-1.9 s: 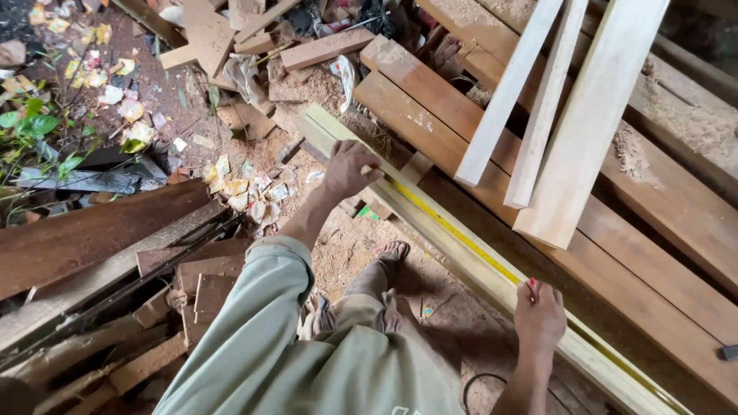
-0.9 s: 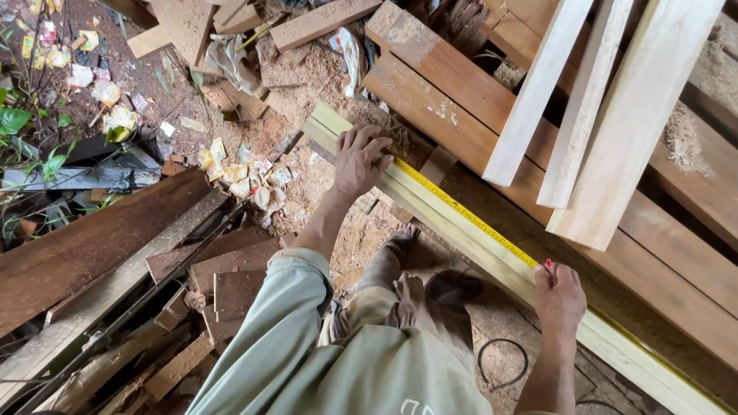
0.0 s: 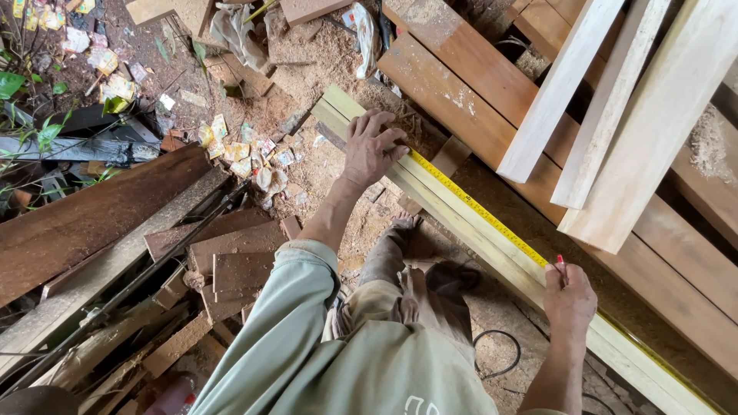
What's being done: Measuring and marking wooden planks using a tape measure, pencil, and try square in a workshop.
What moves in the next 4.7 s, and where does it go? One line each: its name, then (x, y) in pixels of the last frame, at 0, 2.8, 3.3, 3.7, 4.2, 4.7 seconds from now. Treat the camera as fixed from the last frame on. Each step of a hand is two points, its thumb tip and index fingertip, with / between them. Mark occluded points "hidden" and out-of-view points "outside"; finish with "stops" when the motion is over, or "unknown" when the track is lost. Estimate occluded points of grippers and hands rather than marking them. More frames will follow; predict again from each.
yellow measuring tape strip: (535, 256) hidden hidden (563, 280) (554, 282) (544, 282)
pen with red cap: (560, 265) hidden hidden hidden outside outside

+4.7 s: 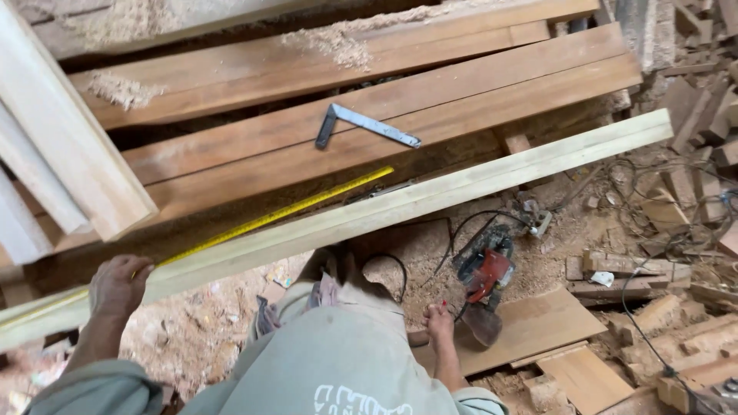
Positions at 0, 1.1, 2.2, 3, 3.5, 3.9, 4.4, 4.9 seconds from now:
yellow measuring tape strip: (180, 256) (426, 242) (527, 159) (524, 160) (521, 161) (523, 159) (520, 159) (517, 161)
pen with red cap: (444, 307) (442, 239) (562, 138) (563, 135) (574, 130) stops
left hand: (152, 266)/(149, 262) (419, 241)/(412, 237) (371, 203)/(365, 202) (381, 203)/(376, 200) stops
right hand: (429, 307)/(426, 311) (448, 240)/(451, 231) (556, 149)/(564, 144) (561, 146)/(567, 142) stops

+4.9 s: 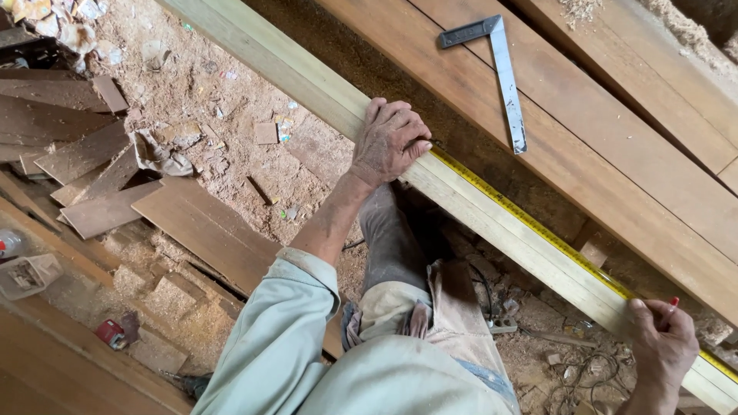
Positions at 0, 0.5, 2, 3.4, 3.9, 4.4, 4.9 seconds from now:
yellow measuring tape strip: (588, 267) (586, 263) (594, 260) (595, 255) (595, 255) (597, 263) (601, 272)
pen with red cap: (670, 310) (671, 310) (661, 299) (663, 298) (662, 296) (655, 294) (643, 293)
left hand: (434, 143)/(425, 138) (433, 139)/(424, 135) (429, 131)/(425, 129) (428, 124)/(422, 126) (425, 129)/(420, 126) (424, 138)/(418, 133) (432, 140)/(423, 110)
right hand: (638, 303)/(644, 306) (639, 303)/(647, 304) (635, 300)/(636, 300) (633, 296)/(633, 297) (629, 297)/(630, 295) (618, 292)/(630, 290) (619, 293)/(624, 297)

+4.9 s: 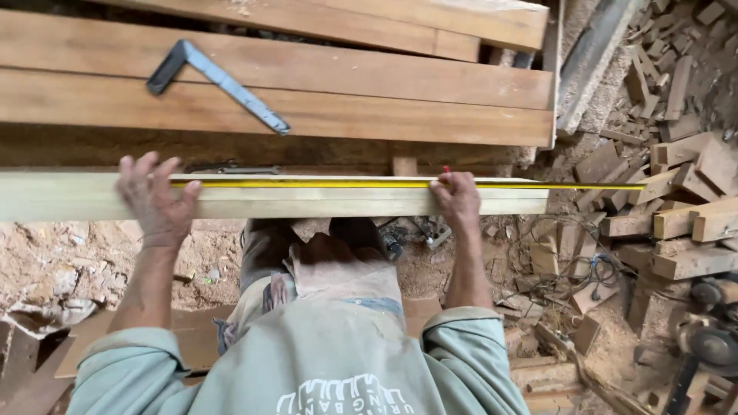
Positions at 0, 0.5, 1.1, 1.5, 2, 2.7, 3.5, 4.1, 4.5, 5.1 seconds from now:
yellow measuring tape strip: (398, 184) (412, 183) (414, 183) (411, 184) (417, 184) (416, 184) (415, 185) (422, 186) (426, 186) (418, 182)
pen with red cap: (446, 173) (456, 179) (514, 175) (513, 176) (517, 177) (525, 176) (524, 176) stops
left hand: (196, 181)/(174, 162) (189, 179)/(145, 162) (187, 179)/(148, 165) (189, 179)/(150, 167) (191, 179)/(159, 169) (190, 181)/(163, 170) (196, 178)/(163, 169) (192, 179)/(160, 168) (194, 181)/(160, 168) (330, 181)/(328, 173)
right hand: (432, 184)/(438, 184) (454, 185)/(459, 183) (503, 185)/(505, 179) (502, 186)/(503, 182) (507, 188)/(507, 185) stops

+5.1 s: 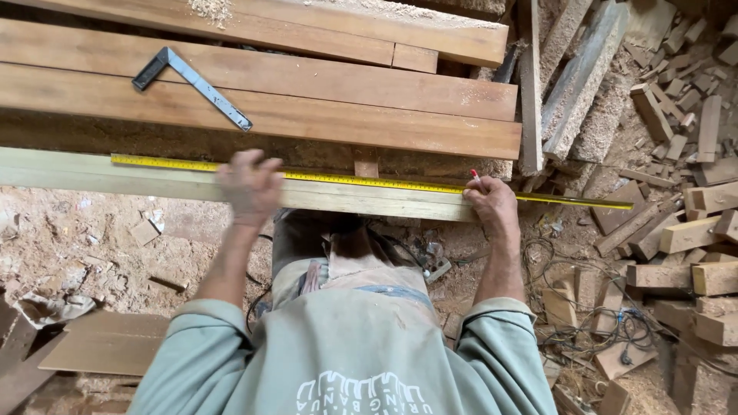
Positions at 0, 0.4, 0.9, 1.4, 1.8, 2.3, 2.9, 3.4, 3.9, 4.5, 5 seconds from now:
pen with red cap: (476, 178) (479, 175) (478, 177) (490, 179) (509, 218) (489, 224) (482, 220) stops
left hand: (278, 172)/(276, 163) (396, 183)/(392, 175) stops
right hand: (462, 195)/(465, 188) (464, 194)/(467, 187) (465, 192)/(468, 186) (472, 189)/(484, 177) (532, 213)/(495, 199) (480, 207)/(482, 203) (466, 202)/(472, 202) stops

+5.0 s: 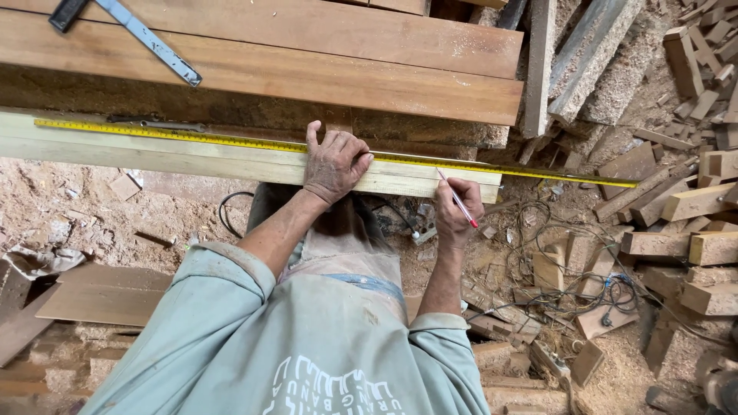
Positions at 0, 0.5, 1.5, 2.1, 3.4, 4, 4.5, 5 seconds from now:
yellow measuring tape strip: (336, 151) (335, 150) (336, 151) (336, 150) (387, 165) (307, 202) (242, 232) (100, 183)
pen with red cap: (458, 199) (460, 200) (461, 201) (463, 202) (410, 285) (305, 239) hidden hidden
left hand: (371, 153)/(363, 151) (371, 154)/(364, 151) (370, 153)/(363, 151) (371, 153)/(362, 150) (358, 161)/(351, 155) unknown
right hand: (441, 179)/(447, 178) (443, 179)/(449, 179) (444, 179)/(450, 179) (449, 181)/(454, 182) (391, 293)/(394, 295) (307, 247)/(309, 246) (297, 255)/(303, 245) (340, 274)/(342, 270)

